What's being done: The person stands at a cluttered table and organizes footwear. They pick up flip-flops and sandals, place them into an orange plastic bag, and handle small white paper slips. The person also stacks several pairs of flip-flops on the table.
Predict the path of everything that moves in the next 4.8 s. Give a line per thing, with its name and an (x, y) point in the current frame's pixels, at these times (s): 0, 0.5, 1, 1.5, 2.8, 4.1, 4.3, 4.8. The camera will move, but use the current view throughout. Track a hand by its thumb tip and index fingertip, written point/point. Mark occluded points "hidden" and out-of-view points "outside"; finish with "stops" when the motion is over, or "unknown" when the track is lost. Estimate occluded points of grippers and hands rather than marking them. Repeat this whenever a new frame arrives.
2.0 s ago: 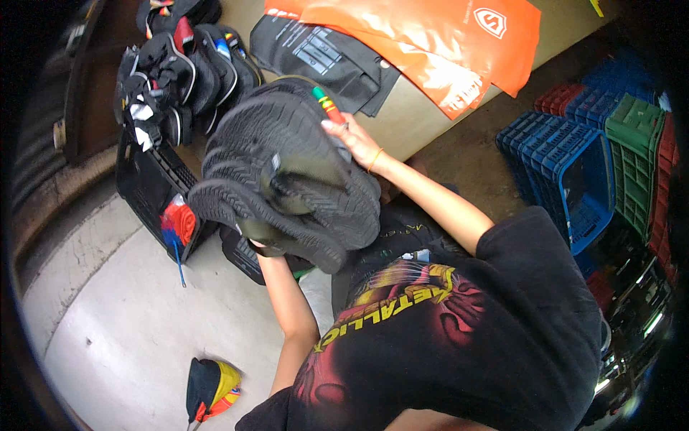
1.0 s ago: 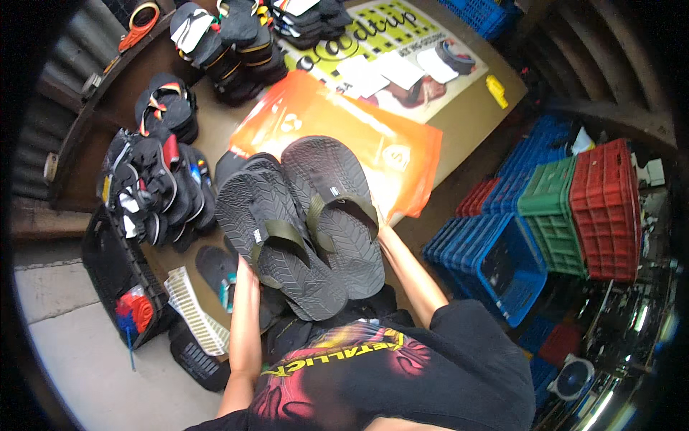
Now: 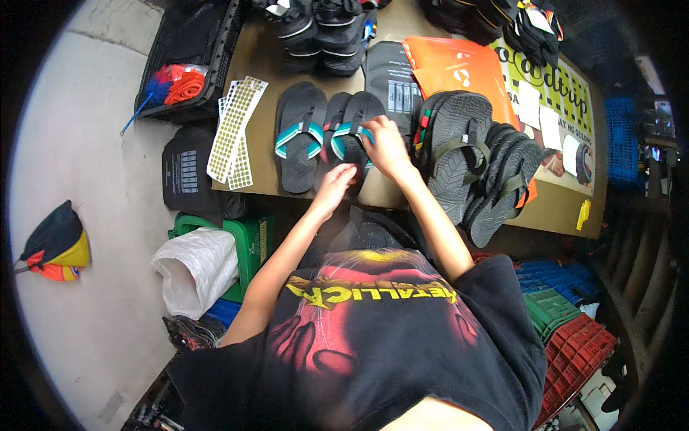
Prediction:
teal-strapped flip-flop, right foot: (357, 135) (366, 140) (363, 140) (361, 132) (336, 134) (331, 140) (336, 141) (343, 137)
left hand: (351, 168)/(359, 166) (299, 174)/(304, 169) (346, 150)/(317, 128) (357, 142)/(334, 124) (320, 134)/(312, 127) (308, 140)/(303, 128) (313, 137)/(305, 122) (331, 125)/(320, 128)
right hand: (362, 135)/(365, 124) (384, 128)/(382, 126) (373, 127)/(374, 128) (366, 125)/(368, 117) (343, 127)/(340, 118) (331, 138)/(329, 124) (336, 133)/(334, 123) (348, 113)/(347, 115)

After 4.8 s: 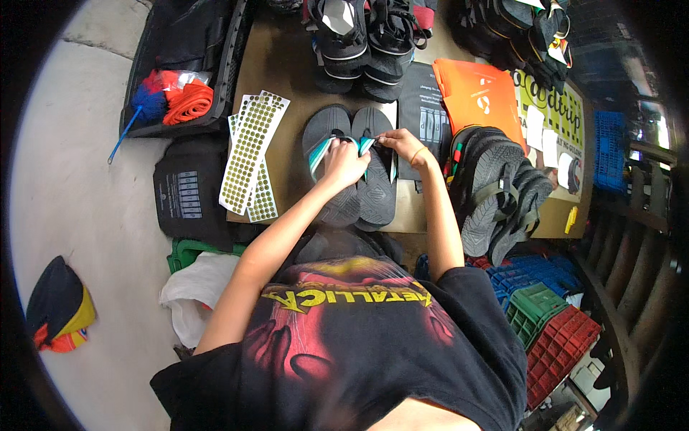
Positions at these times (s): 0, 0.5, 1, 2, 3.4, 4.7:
teal-strapped flip-flop, left foot: (332, 162) (310, 155) (348, 151) (498, 206) stops
teal-strapped flip-flop, right foot: (375, 165) (414, 175) (425, 185) (522, 217) stops
left hand: (367, 155)/(351, 156) (313, 146)/(326, 143) (367, 161)/(378, 143) (492, 192)/(476, 157) (307, 80)/(304, 75) outside
right hand: (380, 141)/(376, 140) (440, 171)/(437, 164) (448, 178)/(444, 169) (537, 216)/(529, 206) (374, 177)/(377, 155) outside

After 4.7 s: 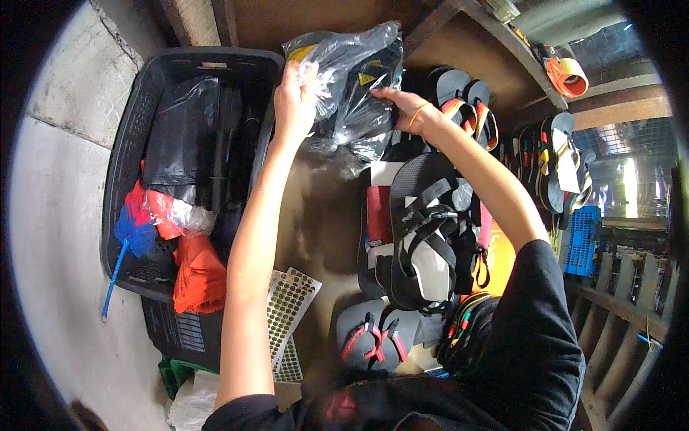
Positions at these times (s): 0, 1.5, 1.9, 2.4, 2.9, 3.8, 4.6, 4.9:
sandals in clear plastic wrap: (344, 92) (352, 94) (372, 96) (372, 96) hidden hidden hidden hidden
pair of teal-striped flip-flops with yellow tag: hidden (572, 94) (613, 272) (520, 376) (483, 340) (487, 346) (457, 350) (499, 357)
left hand: (316, 70)/(307, 74) (361, 132)/(360, 106) (335, 159)/(323, 137) (487, 378)/(489, 352) (489, 363)/(494, 351) (492, 373)/(496, 369) (488, 383)/(479, 388) (528, 372)/(529, 373)
right hand: (371, 88)/(366, 93) (634, 171)/(629, 150) (633, 330)/(647, 319) (538, 412)/(549, 397) (493, 371)/(498, 358) (517, 349)/(515, 342) (530, 291)/(527, 289) (535, 279)/(534, 277)

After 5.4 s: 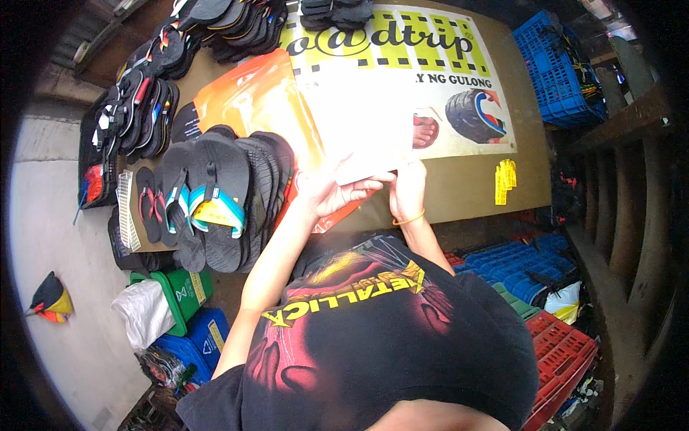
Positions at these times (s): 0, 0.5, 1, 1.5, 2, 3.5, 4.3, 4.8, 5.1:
loose stack of white paper slips: (366, 135) (296, 156) (311, 167) (319, 168) (299, 156) (287, 189) (288, 192) (282, 191) (276, 192)
left hand: (348, 148)/(376, 160) (311, 191)/(319, 193) (317, 199)/(320, 195) (322, 204)/(322, 190) (305, 190)/(305, 186) (293, 206)/(286, 185) (290, 204)/(286, 184) (280, 205)/(276, 188) (275, 203)/(267, 186)
right hand: (398, 155)/(391, 151) (406, 148)/(405, 140) (358, 190)/(354, 175) (357, 185)/(351, 178) (387, 168)/(381, 158) (358, 192)/(347, 172) (356, 190)/(344, 172) (350, 191)/(340, 172) (342, 191)/(334, 177)

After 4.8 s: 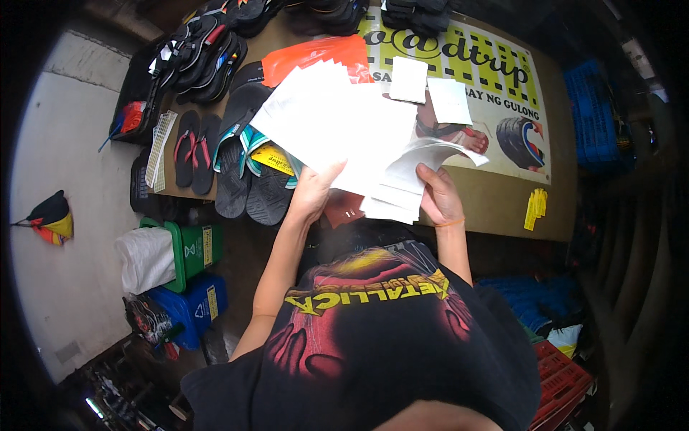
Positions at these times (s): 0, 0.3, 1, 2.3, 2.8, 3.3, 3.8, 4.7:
loose stack of white paper slips: (366, 145) (359, 146) (361, 147) (372, 155) (378, 159) (387, 159) (392, 163) (434, 154)
left hand: (350, 164)/(344, 150) (343, 163)/(335, 147) (349, 170)/(341, 152) (340, 162)/(336, 146) (335, 158)/(334, 146) (327, 153)/(331, 144) (343, 167)/(338, 153) (349, 152)/(350, 145)
right hand: (420, 167)/(411, 151) (411, 167)/(403, 154) (408, 162)/(396, 149) (406, 163)/(399, 145) (403, 165)/(393, 149) (410, 159)/(398, 144) (409, 165)/(397, 151) (433, 156)/(419, 148)

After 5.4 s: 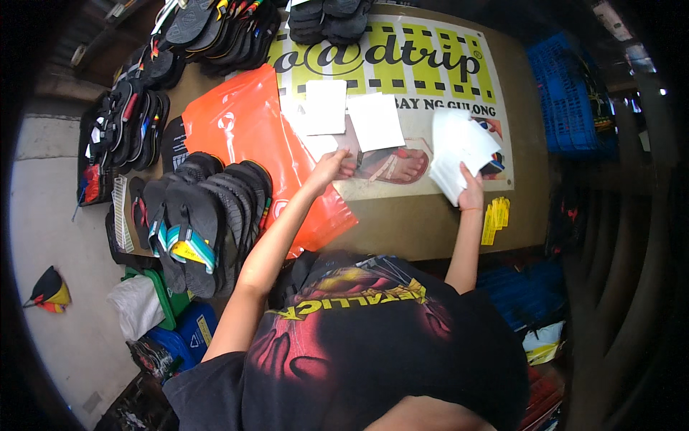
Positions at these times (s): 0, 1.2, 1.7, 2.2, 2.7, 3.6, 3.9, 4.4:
thick stack of white paper slips: (325, 107) (324, 107) (326, 109) (303, 145) (276, 205) (225, 249) (199, 257) (206, 244)
thin stack of white paper slips: (376, 121) (402, 115) stops
left hand: (347, 149)/(353, 159) (316, 131)/(296, 127) (334, 132)/(318, 121) (315, 192)/(319, 188) (279, 242)/(287, 237) (230, 276)/(237, 269) (206, 286)/(214, 276) (208, 273)/(218, 264)
right hand: (459, 165)/(462, 157) (413, 137)/(431, 136) (346, 122)/(353, 120) (393, 158)/(393, 150) (373, 210)/(365, 200) (283, 270)/(277, 251) (264, 277)/(260, 258) (253, 263)/(250, 247)

